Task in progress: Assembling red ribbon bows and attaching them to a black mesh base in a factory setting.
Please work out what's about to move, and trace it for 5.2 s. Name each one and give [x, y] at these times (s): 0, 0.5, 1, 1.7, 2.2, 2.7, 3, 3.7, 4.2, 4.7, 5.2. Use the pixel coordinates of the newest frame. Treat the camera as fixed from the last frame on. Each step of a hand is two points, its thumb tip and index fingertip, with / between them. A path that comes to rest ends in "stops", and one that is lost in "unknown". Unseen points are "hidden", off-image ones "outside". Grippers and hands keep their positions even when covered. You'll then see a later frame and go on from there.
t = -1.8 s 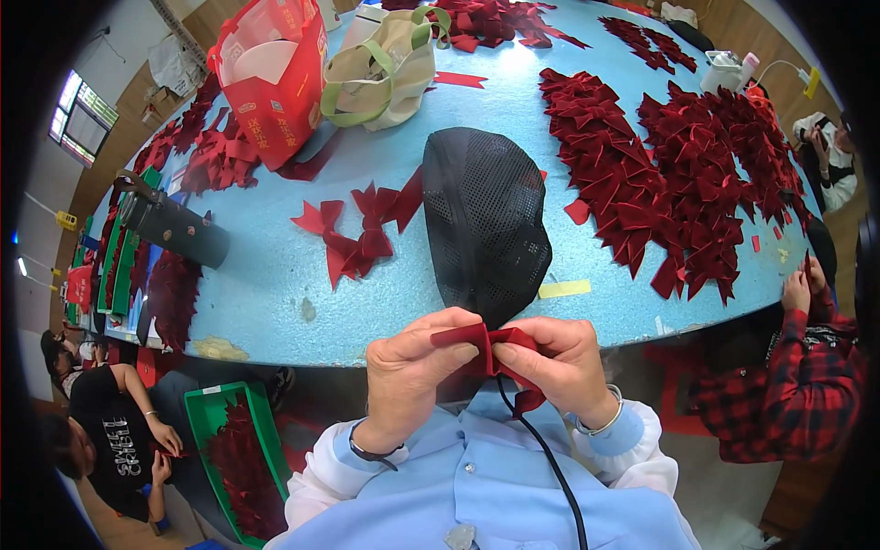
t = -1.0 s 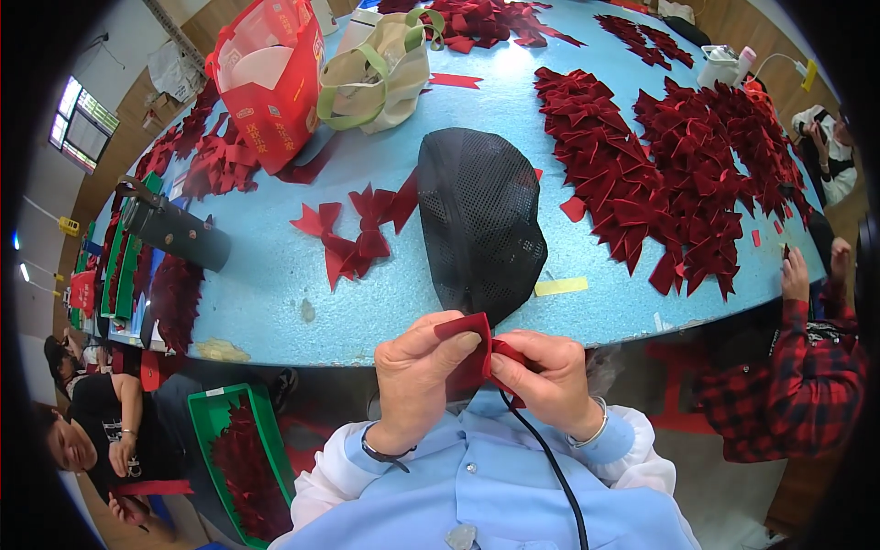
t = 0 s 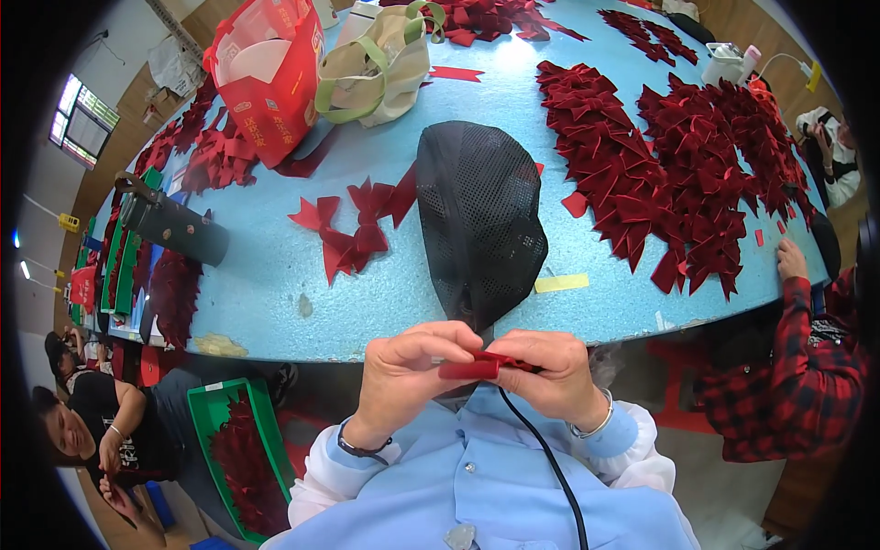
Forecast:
red velvet ribbon: [487, 367] [467, 400] [461, 380] [468, 353] [451, 349] [437, 351] [427, 349] [414, 338] [369, 383] [307, 352] [306, 337]
left hand: [469, 375]/[468, 355] [453, 401]/[449, 393] [448, 375]/[443, 367] [463, 365]/[468, 345] [439, 351]/[444, 336] [426, 353]/[431, 341] [419, 349]/[426, 338] [400, 339]/[406, 327] [342, 380]/[345, 369] [276, 359]/[279, 345] [274, 346]/[279, 334]
right hand: [489, 373]/[486, 352] [499, 394]/[488, 369] [482, 384]/[475, 358] [473, 364]/[472, 350] [474, 362]/[479, 346] [461, 356]/[468, 346] [454, 357]/[460, 346] [446, 357]/[454, 347] [401, 385]/[406, 379] [341, 345]/[336, 338] [352, 338]/[334, 330]

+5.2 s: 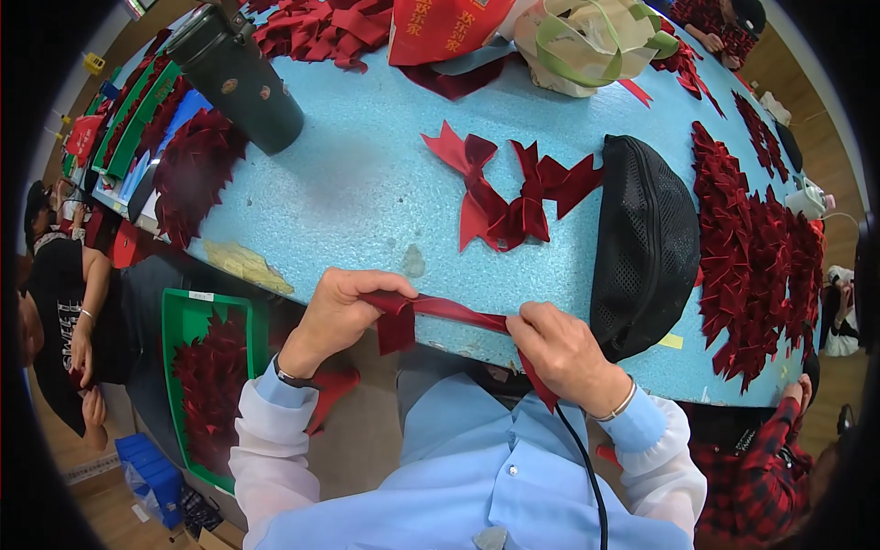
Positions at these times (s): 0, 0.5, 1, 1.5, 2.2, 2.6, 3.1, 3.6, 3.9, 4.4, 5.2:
red velvet ribbon: [458, 313] [450, 321] [447, 321] [440, 323] [417, 319] [421, 315] [413, 310] [419, 297] [421, 293] [400, 297] [387, 280]
left hand: [384, 306]/[408, 294] [380, 319]/[394, 303] [361, 327]/[384, 316] [349, 327]/[368, 314] [340, 330]/[363, 311] [343, 335]/[365, 314] [343, 321]/[362, 300] [336, 308]/[368, 296] [333, 304]/[367, 295] [329, 306]/[361, 298] [338, 287]/[363, 270]
right hand: [527, 335]/[514, 321] [519, 324]/[514, 315] [539, 335]/[528, 318] [529, 340]/[527, 325] [492, 330]/[478, 310] [499, 325]/[485, 298] [497, 321]/[480, 297] [501, 309]/[489, 291] [504, 310]/[491, 291] [429, 308]/[424, 280] [428, 289]/[413, 271]

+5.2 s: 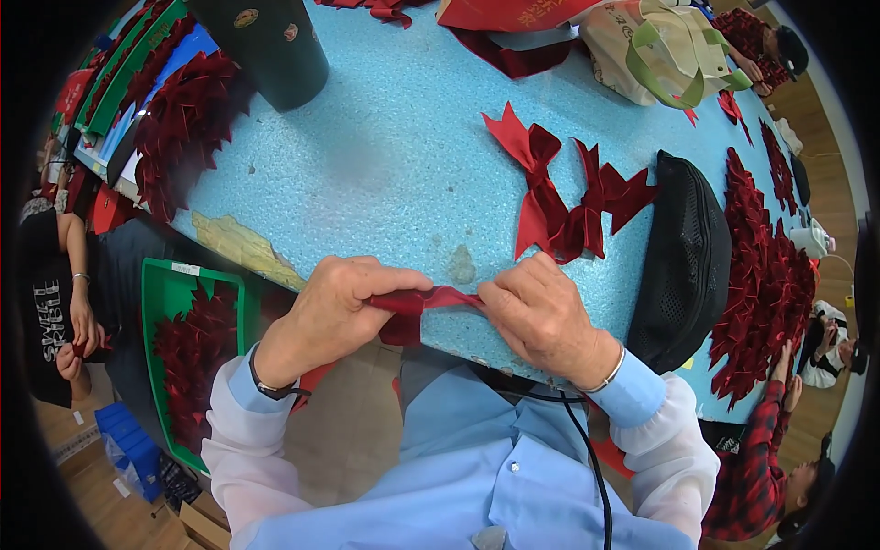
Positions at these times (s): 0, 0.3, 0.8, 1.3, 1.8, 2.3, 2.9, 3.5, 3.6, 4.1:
red velvet ribbon: [454, 297] [459, 293] [479, 287] [482, 302] [478, 300] [468, 295] [477, 288] [485, 300] [484, 301] [486, 311]
left hand: [387, 300]/[425, 282] [381, 299]/[427, 283] [387, 295]/[419, 280] [398, 295]/[413, 283] [388, 284]/[412, 278] [361, 283]/[403, 268] [385, 265]/[434, 264] [394, 279]/[432, 276] [395, 279]/[432, 276] [400, 287]/[433, 282]
right hand: [498, 308]/[490, 290] [508, 307]/[494, 280] [546, 307]/[537, 282] [545, 313]/[552, 298] [556, 337]/[549, 312] [541, 333]/[519, 308] [551, 330]/[516, 296] [560, 341]/[560, 328] [560, 344]/[560, 329] [485, 269]/[493, 283]

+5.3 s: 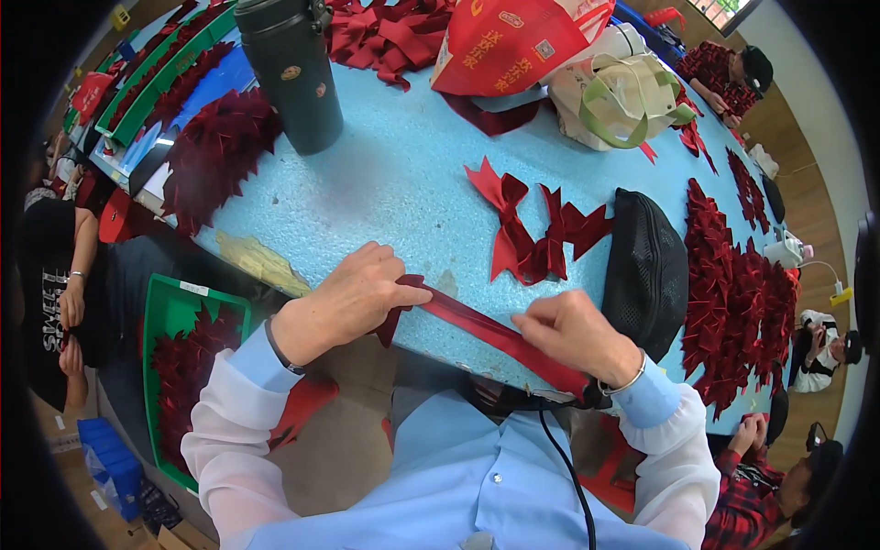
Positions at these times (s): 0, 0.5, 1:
left hand: [390, 291]/[421, 294] [386, 287]/[426, 287] [390, 280]/[427, 247]
right hand: [524, 322]/[532, 327] [446, 277]/[441, 266] [454, 294]/[448, 296]

